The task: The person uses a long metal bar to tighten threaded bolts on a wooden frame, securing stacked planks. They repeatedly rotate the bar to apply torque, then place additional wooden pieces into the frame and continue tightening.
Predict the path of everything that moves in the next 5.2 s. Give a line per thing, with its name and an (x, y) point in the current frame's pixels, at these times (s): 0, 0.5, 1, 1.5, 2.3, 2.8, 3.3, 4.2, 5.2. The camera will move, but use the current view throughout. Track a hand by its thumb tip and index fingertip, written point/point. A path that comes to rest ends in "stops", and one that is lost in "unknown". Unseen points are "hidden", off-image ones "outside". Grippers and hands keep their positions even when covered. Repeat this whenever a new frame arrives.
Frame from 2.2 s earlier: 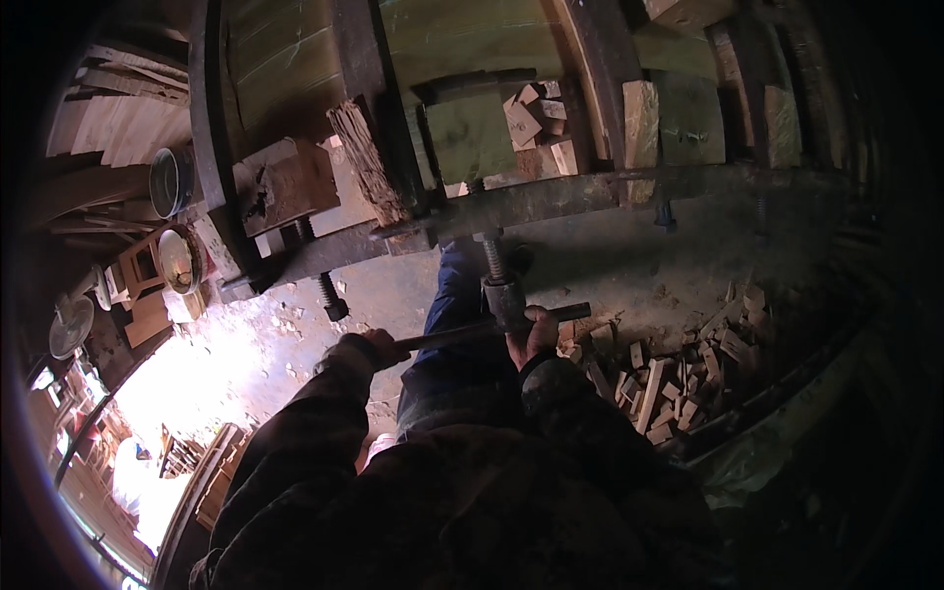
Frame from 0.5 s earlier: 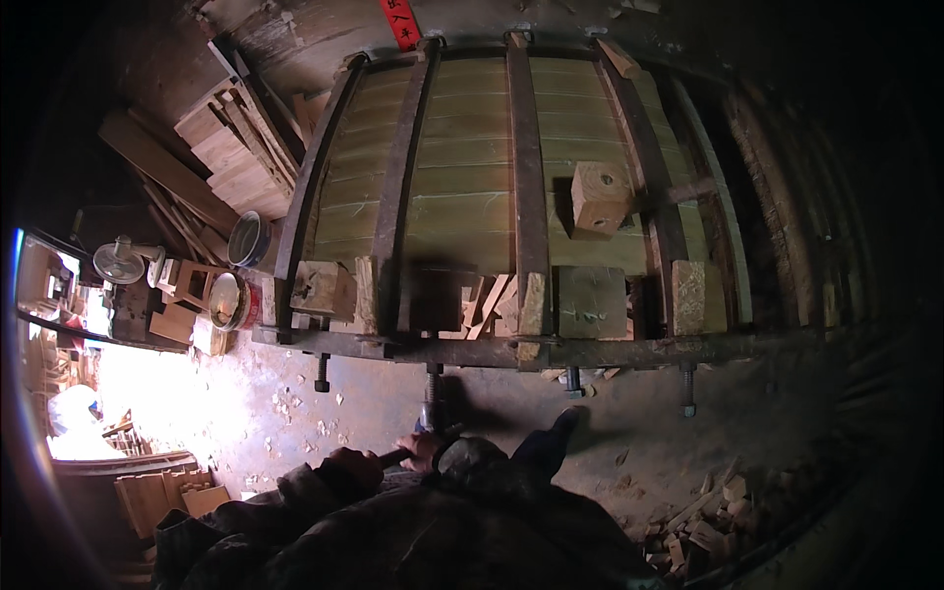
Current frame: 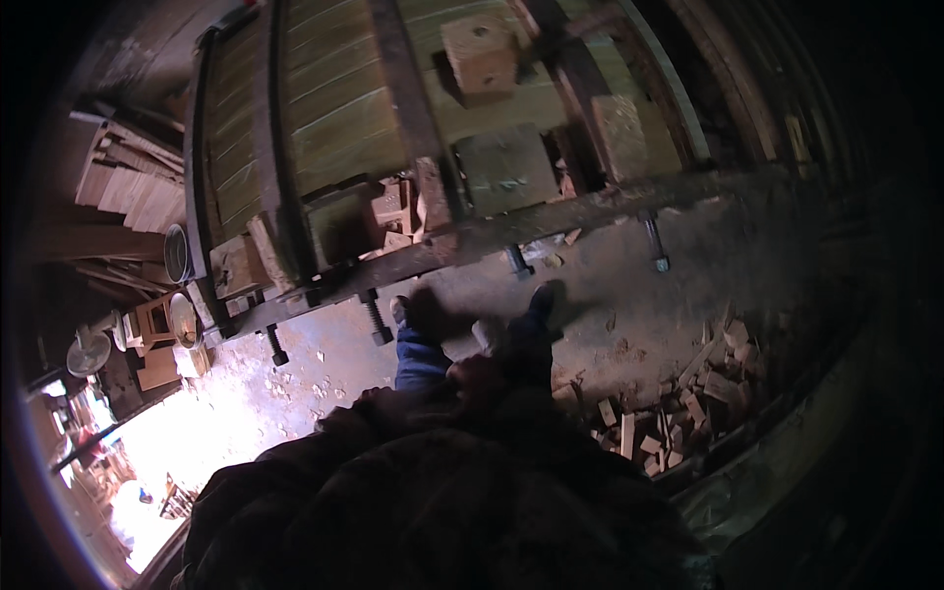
long-handled metal socket wrench: (475, 361) (503, 342) (530, 337) (517, 338) (508, 339) (525, 339) (608, 331) (627, 334) (630, 311)
threaded steel bolt: (518, 263) (509, 267) (526, 289) (527, 283) (523, 260) (522, 260) (517, 266) stops
left hand: (432, 400)/(429, 390) (452, 379)/(442, 376) (486, 356)/(477, 351) (464, 366)/(452, 369) (490, 399)/(477, 402) (530, 384)/(517, 378) (527, 372)/(519, 367) (563, 353)/(556, 353) (587, 326)/(577, 323)
right hand: (455, 375)/(465, 372) (550, 296)/(529, 291) (534, 316)/(535, 291) (544, 319)/(536, 320) (495, 371)/(467, 368) (510, 357)/(503, 349) (563, 349)/(569, 344) (614, 333)/(611, 328) (612, 317)/(610, 308)

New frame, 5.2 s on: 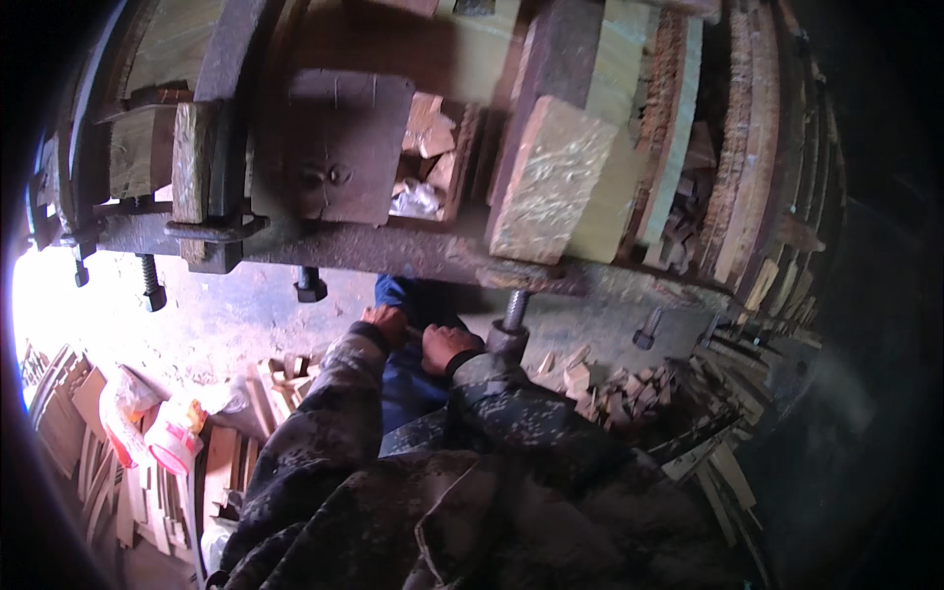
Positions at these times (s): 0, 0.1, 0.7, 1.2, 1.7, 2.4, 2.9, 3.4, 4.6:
long-handled metal socket wrench: (460, 348) (461, 345) (405, 366) (455, 438) (459, 427) (555, 470) (525, 400) (515, 448) (444, 359)
threaded steel bolt: (515, 313) (511, 310) (550, 324) hidden hidden (622, 483) (537, 343) (582, 396) (514, 306)
left hand: (406, 337)/(398, 327) (401, 338)/(393, 326) (344, 395)/(327, 387) (430, 473)/(404, 438) (340, 410)/(379, 391) (504, 492)/(510, 468) (592, 486)/(580, 472) (553, 525)/(535, 533) (337, 323)/(344, 330)
right hand: (431, 355)/(436, 340) (427, 355)/(430, 341) (384, 383)/(365, 363) (421, 457)/(415, 437) (365, 436)/(380, 436) (534, 512)/(528, 496) (523, 352)/(518, 353) (512, 367)/(496, 359) (485, 359)/(516, 341)

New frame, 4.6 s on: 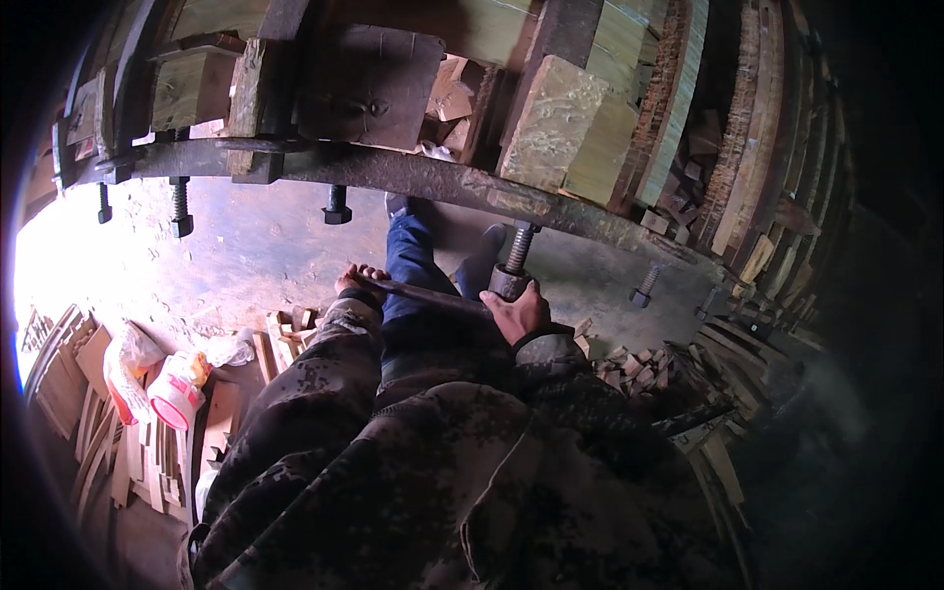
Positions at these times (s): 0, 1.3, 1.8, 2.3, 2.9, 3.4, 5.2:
long-handled metal socket wrench: (450, 301) (429, 312) (382, 343) (412, 323) (546, 404) (507, 339) (310, 274)
threaded steel bolt: (336, 205) (336, 205) (336, 205) (336, 205) (336, 205) (336, 205) (363, 212)
threaded steel bolt: (519, 249) (476, 224) (529, 243) (509, 230) (575, 322) (522, 248) (518, 255)
left hand: (351, 266)/(357, 272) (268, 327)/(275, 322) (307, 336)/(337, 307) (316, 352)/(333, 333) (492, 445)/(499, 417) (550, 432)/(519, 432) (238, 255)/(245, 262)
right hand: (489, 297)/(519, 285) (499, 326)/(486, 313) (309, 341)/(351, 361) (299, 351)/(310, 326) (488, 453)/(483, 441) (501, 262)/(489, 266) (337, 260)/(387, 227)

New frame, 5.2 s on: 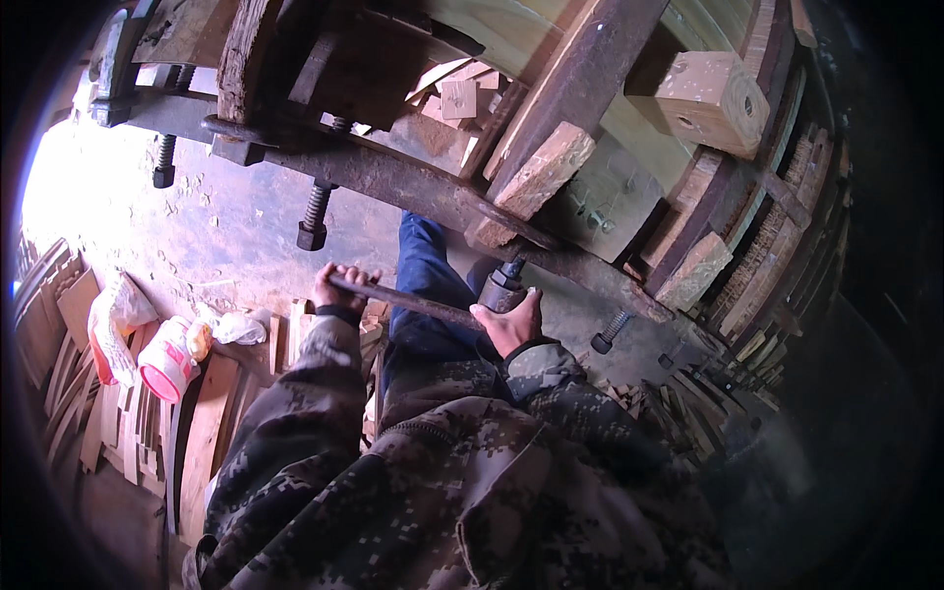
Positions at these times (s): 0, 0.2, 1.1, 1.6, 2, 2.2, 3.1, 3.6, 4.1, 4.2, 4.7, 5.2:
long-handled metal socket wrench: (435, 308) (433, 327) (411, 298) (484, 355) (560, 412) (541, 399) (515, 333) (501, 317) (470, 339) (503, 360) (443, 343) (437, 298)
threaded steel bolt: (512, 270) (512, 269) (510, 262) (524, 276) (571, 339) (556, 329) (536, 275) (511, 267) (511, 267) (511, 267) (511, 267) (509, 254)
left hand: (333, 262)/(343, 273) (312, 317)/(320, 337) (285, 285)/(322, 262) (414, 372)/(428, 352) (555, 416)/(568, 387) (536, 402)/(559, 375) (578, 380)/(588, 364) (567, 354)/(569, 338) (505, 359)/(508, 346) (504, 369)/(507, 355) (447, 347)/(439, 359) (314, 263)/(335, 256)
right hand: (479, 308)/(523, 286) (484, 308)/(508, 281) (294, 294)/(313, 290) (442, 417)/(430, 401) (552, 439)/(555, 430) (564, 415)/(573, 403) (622, 364)/(635, 347) (604, 336)/(622, 332) (590, 351)/(586, 360) (572, 345)/(564, 347) (478, 316)/(473, 301) (476, 285)/(503, 277)

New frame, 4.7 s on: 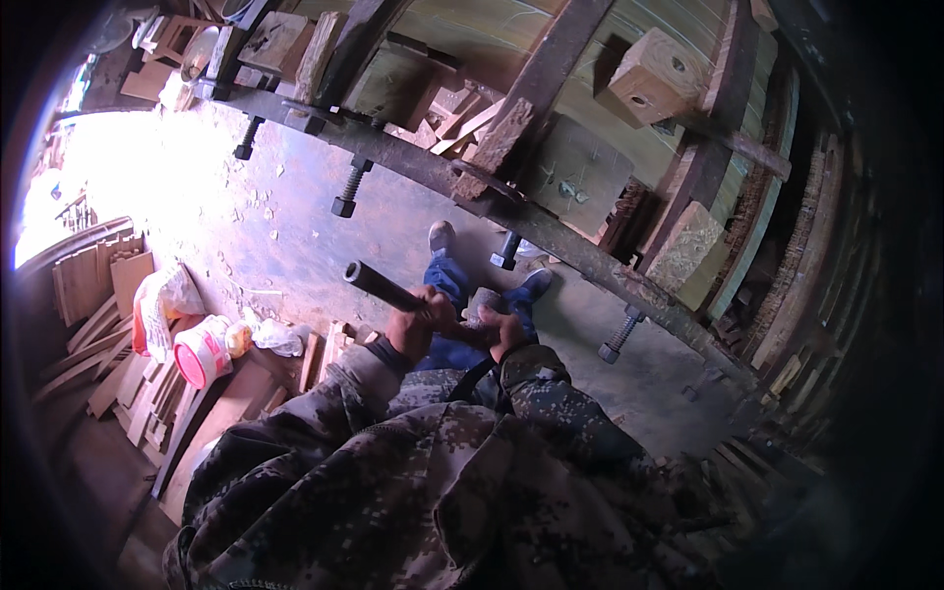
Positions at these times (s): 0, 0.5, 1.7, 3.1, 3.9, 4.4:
long-handled metal socket wrench: (440, 319) (449, 295) (411, 279) (335, 286) (281, 229) (294, 226)
left hand: (433, 301)/(427, 316) (350, 258)/(369, 256) (305, 255)/(317, 268) (241, 267)/(243, 283) (226, 200)/(226, 216) (228, 195)/(230, 209)
right hand: (481, 308)/(480, 299) (479, 275)/(507, 275) (403, 294)/(396, 277) (365, 265)/(410, 248) (320, 219)/(330, 192) (244, 224)/(247, 224)

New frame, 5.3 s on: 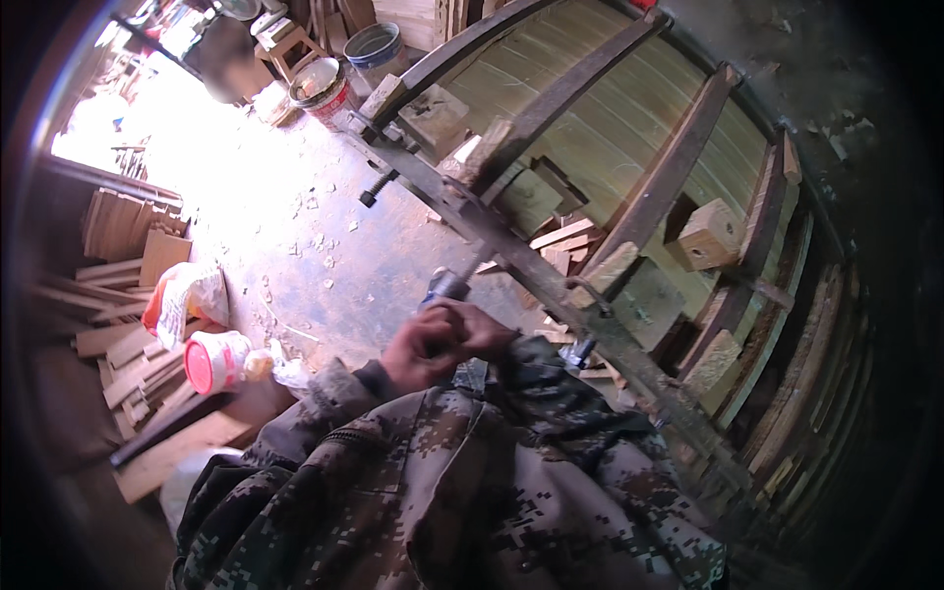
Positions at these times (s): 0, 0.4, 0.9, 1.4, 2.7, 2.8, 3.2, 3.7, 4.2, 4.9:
long-handled metal socket wrench: (445, 317) (438, 311) (345, 284) (323, 230) (342, 237) (343, 238) (330, 232) (313, 200) (289, 180) hidden
threaded steel bolt: (378, 187) (378, 187) (378, 187) (389, 204) (392, 226) (392, 227) (379, 217) (378, 187) (360, 169) (379, 184)
left hand: (465, 353)/(456, 349) (435, 345)/(422, 342) (302, 225)/(297, 242) (272, 189)/(274, 193) (316, 198)/(313, 200) (315, 198)/(312, 200) (283, 181)/(281, 184) (260, 151)/(261, 163) (251, 155)/(277, 156) (261, 155)/(282, 155)
right hand: (449, 354)/(426, 316) (457, 309)/(452, 317) (397, 289)/(398, 295) (354, 227)/(381, 234) (365, 263)/(376, 263) (367, 261)/(375, 263) (366, 258)/(369, 257) (312, 213)/(317, 194) (257, 190)/(261, 196) (268, 165)/(273, 161)

